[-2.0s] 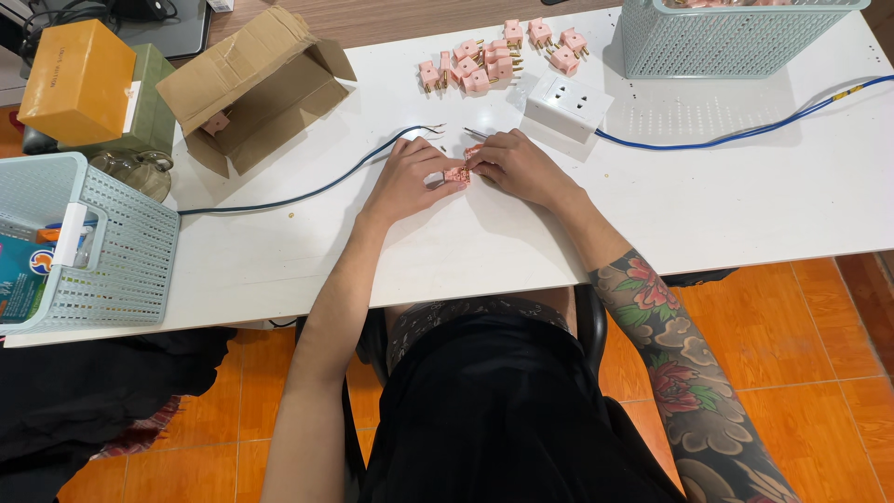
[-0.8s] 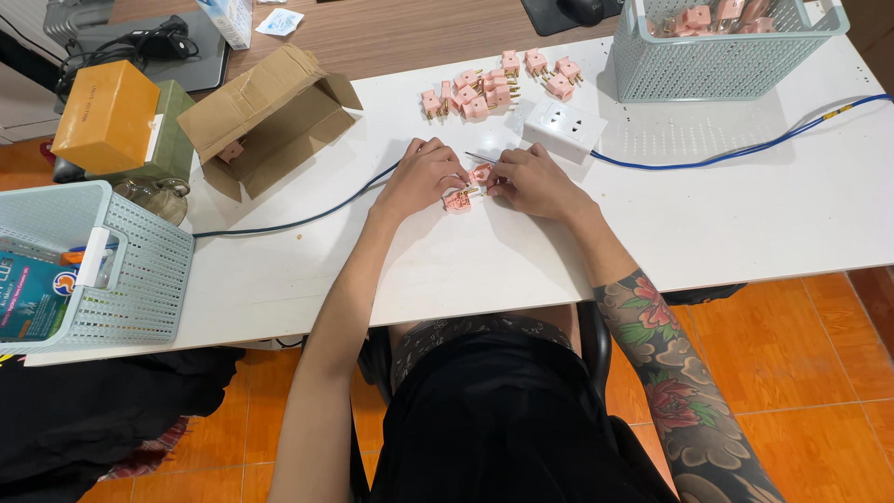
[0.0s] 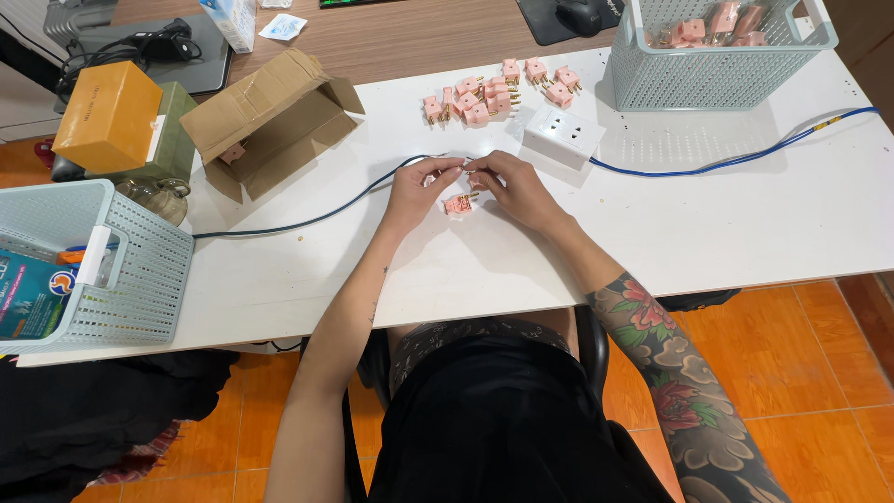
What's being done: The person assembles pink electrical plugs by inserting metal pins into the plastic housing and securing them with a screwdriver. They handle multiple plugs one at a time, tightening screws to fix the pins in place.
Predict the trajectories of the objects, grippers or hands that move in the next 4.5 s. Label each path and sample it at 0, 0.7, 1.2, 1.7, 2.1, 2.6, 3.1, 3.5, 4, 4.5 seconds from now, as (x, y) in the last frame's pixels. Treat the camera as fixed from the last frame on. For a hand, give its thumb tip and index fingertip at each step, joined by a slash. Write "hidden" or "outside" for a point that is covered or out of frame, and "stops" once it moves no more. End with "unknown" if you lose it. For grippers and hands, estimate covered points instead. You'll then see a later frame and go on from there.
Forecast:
brass plug pin: (464, 169) (463, 192) (463, 199) (464, 199) (466, 199) hidden hidden hidden (474, 190) (475, 186)
left hand: (461, 173)/(462, 161) (463, 196)/(461, 185) (463, 222)/(459, 191) (459, 216)/(459, 194) (461, 216)/(462, 199) (460, 212)/(457, 193) (460, 212)/(462, 198) (459, 196)/(458, 191) (461, 203)/(461, 195) (456, 198)/(458, 190)
right hand: (470, 181)/(466, 171) (468, 194)/(464, 187) (470, 196)/(470, 189) (464, 204)/(462, 199) (470, 197)/(471, 193) (463, 204)/(462, 199) (468, 196)/(467, 191) (482, 187)/(485, 181) (484, 195)/(485, 189) (475, 192)/(475, 180)

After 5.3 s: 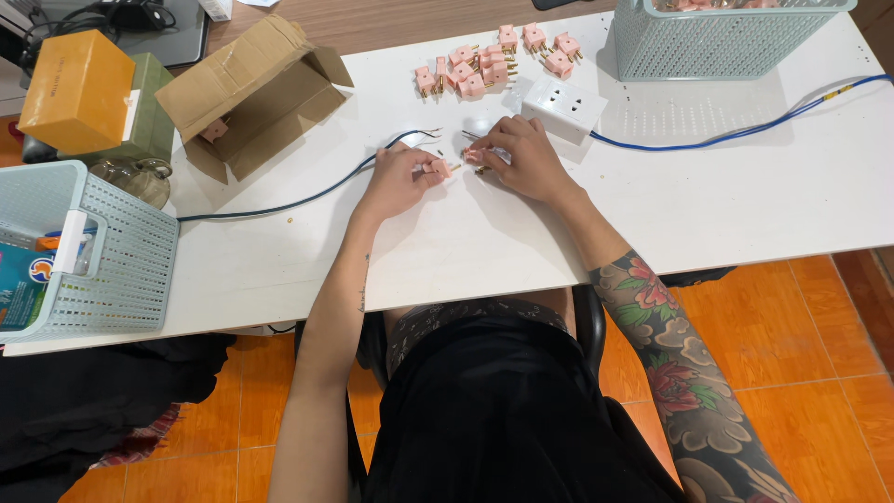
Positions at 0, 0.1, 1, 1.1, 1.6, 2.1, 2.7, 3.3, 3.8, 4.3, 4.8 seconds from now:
left hand: (446, 175)/(441, 169) (442, 172)/(439, 163) (438, 174)/(437, 163) (449, 187)/(445, 167) (440, 182)/(429, 160) (434, 145)/(445, 145) (445, 159)/(448, 157) (451, 193)/(449, 152) (456, 192)/(450, 161) (456, 194)/(450, 174) (456, 192)/(454, 176)
right hand: (473, 152)/(475, 149) (481, 147)/(480, 144) (464, 155)/(463, 152) (455, 153)/(453, 149) (448, 156)/(451, 149) (437, 147)/(438, 149) (446, 153)/(449, 152) (451, 171)/(461, 167) stops

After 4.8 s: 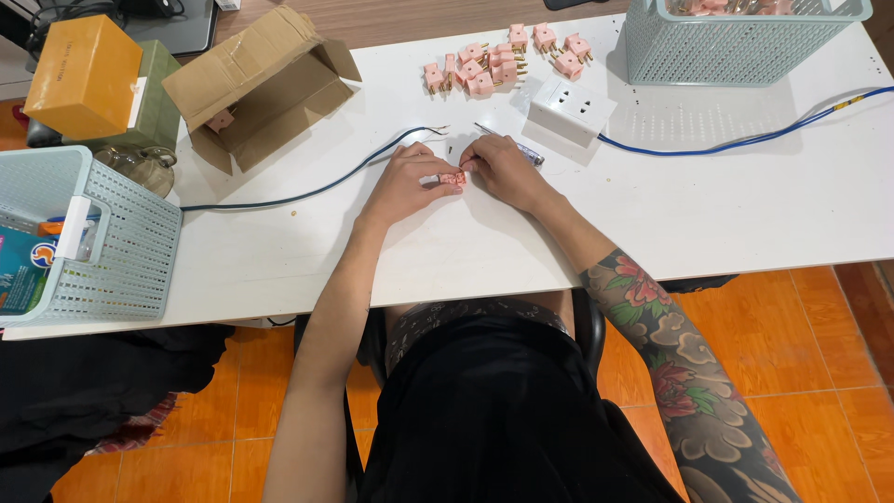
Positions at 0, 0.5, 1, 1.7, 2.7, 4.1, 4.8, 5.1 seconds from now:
left hand: (463, 191)/(461, 175) (457, 189)/(455, 167) (459, 189)/(454, 154) (458, 191)/(454, 155) (457, 190)/(452, 155) (453, 156)/(459, 161) (457, 167)/(455, 143) (454, 196)/(449, 160)
right hand: (459, 166)/(466, 165) (459, 169)/(467, 166) (454, 169)/(464, 166) (455, 172)/(461, 167) (450, 168)/(464, 168) (451, 154)/(459, 152) (457, 151)/(461, 144) (461, 164)/(465, 159)

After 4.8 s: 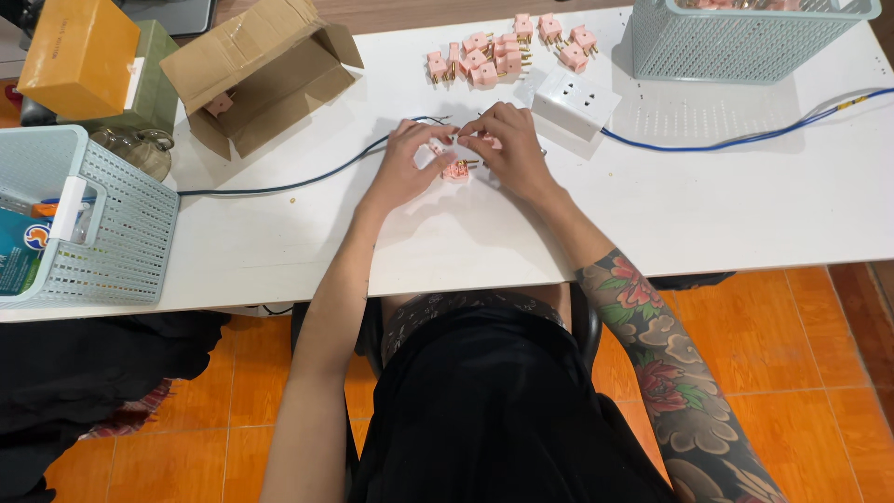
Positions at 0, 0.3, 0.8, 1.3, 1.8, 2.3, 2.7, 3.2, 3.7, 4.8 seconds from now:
left hand: (458, 157)/(457, 132) (455, 186)/(451, 150) (456, 182)/(453, 148) (456, 183)/(455, 145) (456, 182)/(454, 146) (457, 182)/(454, 146) (461, 171)/(452, 145) (449, 146)/(452, 147) (461, 169)/(454, 147) (456, 182)/(451, 158)
right hand: (459, 141)/(463, 133) (462, 154)/(466, 149) (460, 162)/(464, 155) (457, 163)/(463, 159) (457, 163)/(464, 160) (458, 159)/(463, 159) (452, 146)/(452, 146) (449, 147)/(446, 142) (453, 142)/(455, 140) (459, 162)/(463, 158)

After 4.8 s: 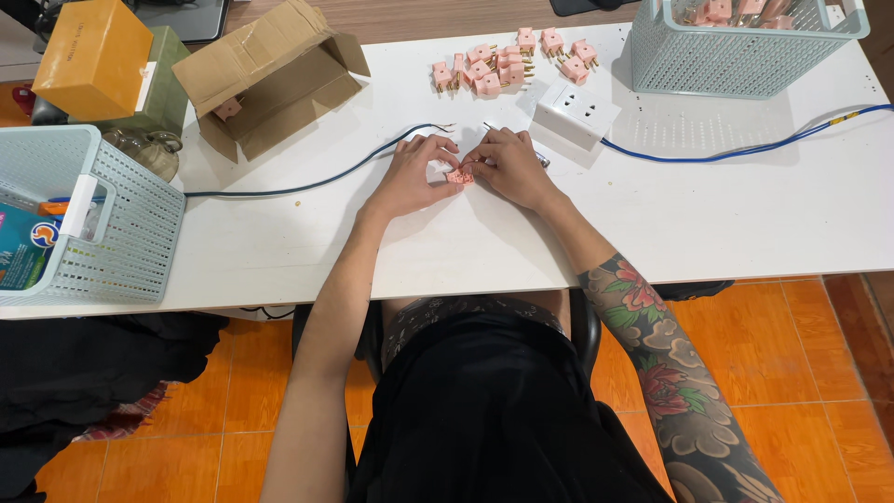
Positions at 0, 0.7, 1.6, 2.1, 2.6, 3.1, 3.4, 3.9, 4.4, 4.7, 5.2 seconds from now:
left hand: (460, 188)/(456, 165) (462, 187)/(456, 161) (461, 189)/(455, 160) (461, 188)/(454, 157) (461, 188)/(455, 159) (461, 188)/(455, 156) (461, 188)/(455, 156) (460, 188)/(455, 157) (460, 188)/(454, 156) (466, 183)/(467, 155) (488, 179)/(489, 170)
right hand: (463, 169)/(467, 165) (462, 169)/(468, 166) (459, 168)/(470, 166) (460, 171)/(471, 163) (459, 171)/(467, 166) (464, 169)/(471, 167) (463, 169)/(470, 167) (464, 168)/(471, 165) (508, 140)/(510, 136) (505, 165)/(505, 158) (503, 163)/(508, 159)

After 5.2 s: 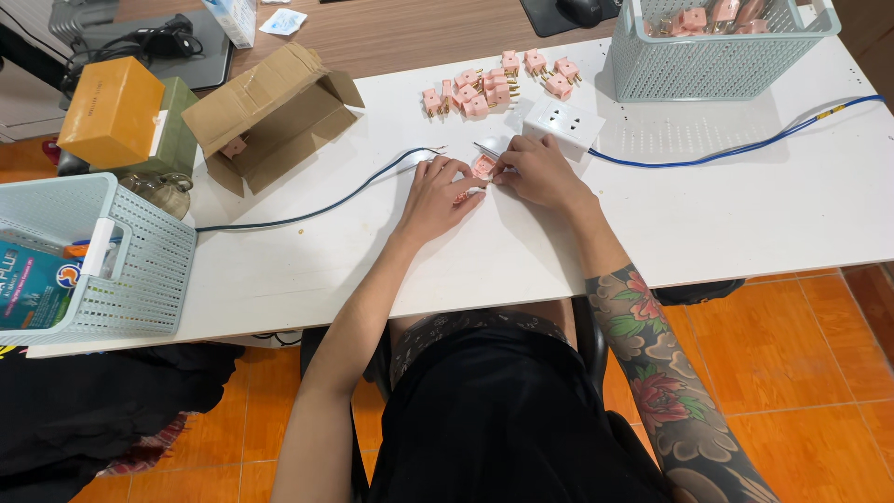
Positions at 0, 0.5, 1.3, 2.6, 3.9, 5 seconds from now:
brass plug pin: (491, 173) (495, 162) (464, 174) (462, 188) hidden (465, 184)
left hand: (481, 195)/(482, 187) (477, 186)/(476, 181) (456, 179)/(447, 166) (454, 210)/(449, 167) (459, 200)/(458, 193) (406, 161)/(407, 153)
right hand: (495, 179)/(501, 175) (501, 162)/(502, 162) (472, 178)/(470, 177) (465, 189)/(462, 185) (464, 195)/(463, 193) (484, 161)/(482, 156)

